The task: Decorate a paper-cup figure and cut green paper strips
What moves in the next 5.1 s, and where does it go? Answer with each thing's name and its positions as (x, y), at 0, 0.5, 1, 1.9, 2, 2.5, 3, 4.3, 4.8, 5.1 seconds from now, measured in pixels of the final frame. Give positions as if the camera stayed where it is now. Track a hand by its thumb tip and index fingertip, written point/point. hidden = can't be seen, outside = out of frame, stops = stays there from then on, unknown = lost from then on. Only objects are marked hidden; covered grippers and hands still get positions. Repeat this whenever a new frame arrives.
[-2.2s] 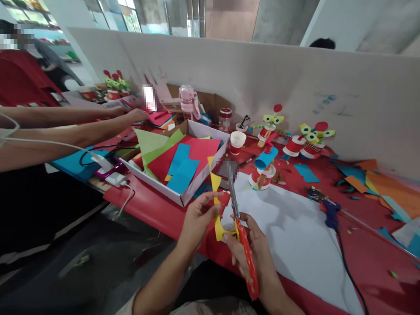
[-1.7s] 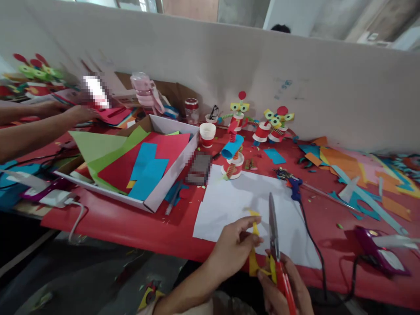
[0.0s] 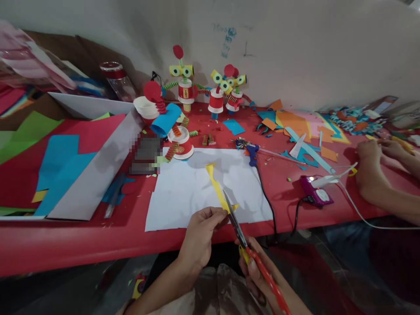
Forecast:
red and yellow handled scissors: (247, 248) (245, 246) (244, 245) (238, 242) (238, 242) (234, 245) (233, 244) (232, 233) (235, 193) (234, 178)
yellow paper strip: (219, 190) (217, 191) (221, 204) (220, 225) (221, 227) (220, 230) (220, 230) (194, 241) (198, 230) (201, 224)
left hand: (229, 211)/(227, 217) (229, 214)/(226, 219) (233, 229)/(230, 235) (229, 258)/(223, 265) (229, 261)/(224, 268) (230, 262)/(224, 270) (232, 265)/(223, 270) (186, 274)/(184, 274) unknown

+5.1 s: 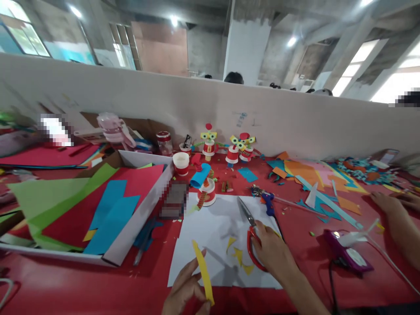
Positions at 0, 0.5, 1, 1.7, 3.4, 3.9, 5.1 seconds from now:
red and yellow handled scissors: (253, 227) (262, 227) stops
yellow paper strip: (230, 278) (235, 265) (228, 242) (222, 243) (159, 251) (179, 188) (184, 191)
blue hot glue gun: (267, 199) (267, 199) (267, 199) (267, 199) (268, 193) (254, 183) (242, 179)
right hand: (257, 235)/(254, 223) (225, 243)/(219, 236) (228, 242)/(224, 239) (252, 246)/(248, 243) (264, 196)/(265, 198) (249, 189)/(249, 189) (237, 188)/(236, 189)

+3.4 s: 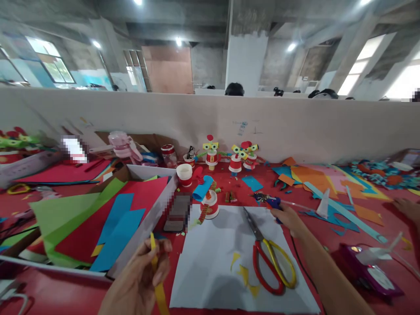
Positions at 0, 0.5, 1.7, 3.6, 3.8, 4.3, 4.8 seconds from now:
yellow paper strip: (156, 271) (180, 202) (185, 205) (182, 202) (175, 205) (212, 250) (229, 214)
blue hot glue gun: (273, 203) (252, 196) (240, 193) (276, 205) stops
left hand: (161, 246)/(158, 242) (189, 198)/(188, 198) (191, 198)/(193, 197) (189, 199)/(190, 198) (189, 206)/(189, 205) (232, 242)/(232, 232) (201, 200)/(199, 199)
right hand: (269, 207)/(270, 209) (248, 203)/(249, 202) (236, 201)/(236, 202) (275, 209)/(278, 205) (252, 210)/(248, 209) (214, 227)/(211, 230) (217, 191)/(218, 193)

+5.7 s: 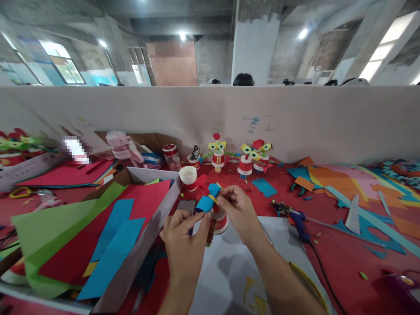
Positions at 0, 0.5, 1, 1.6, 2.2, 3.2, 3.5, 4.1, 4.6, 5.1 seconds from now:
yellow paper strip: (214, 199) (213, 198) (217, 201) (223, 207) (224, 205) (223, 208) (221, 207) (225, 210) (221, 209) (222, 205)
right hand: (218, 197)/(222, 197) (218, 196)/(222, 197) (227, 200)/(227, 200) (230, 220)/(231, 212) (230, 214)/(222, 200) (230, 220)/(223, 202) (227, 220)/(220, 202) (236, 227)/(230, 212) (226, 230)/(229, 223) (233, 224)/(230, 224)

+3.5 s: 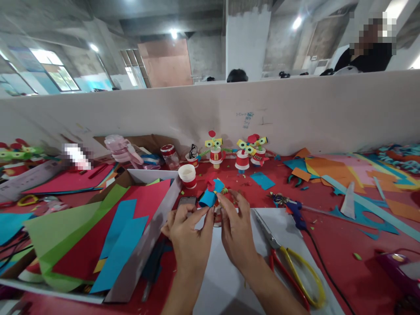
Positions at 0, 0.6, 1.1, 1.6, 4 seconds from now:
left hand: (209, 209)/(208, 208) (208, 208)/(208, 209) (206, 207)/(205, 208) (209, 206)/(207, 207) (221, 215)/(209, 205)
right hand: (225, 211)/(217, 195) (234, 218)/(227, 204) (225, 222)/(228, 215) (231, 215)/(229, 216) (228, 211)/(224, 211)

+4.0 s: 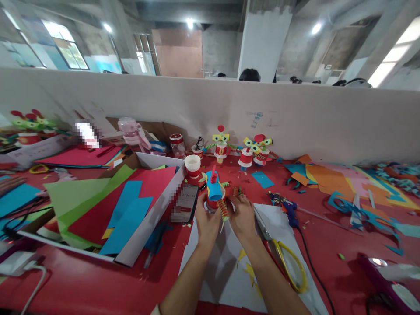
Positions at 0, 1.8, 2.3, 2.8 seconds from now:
right hand: (228, 201)/(224, 201) (228, 204)/(222, 203) (228, 211)/(221, 201) (228, 208)/(222, 201)

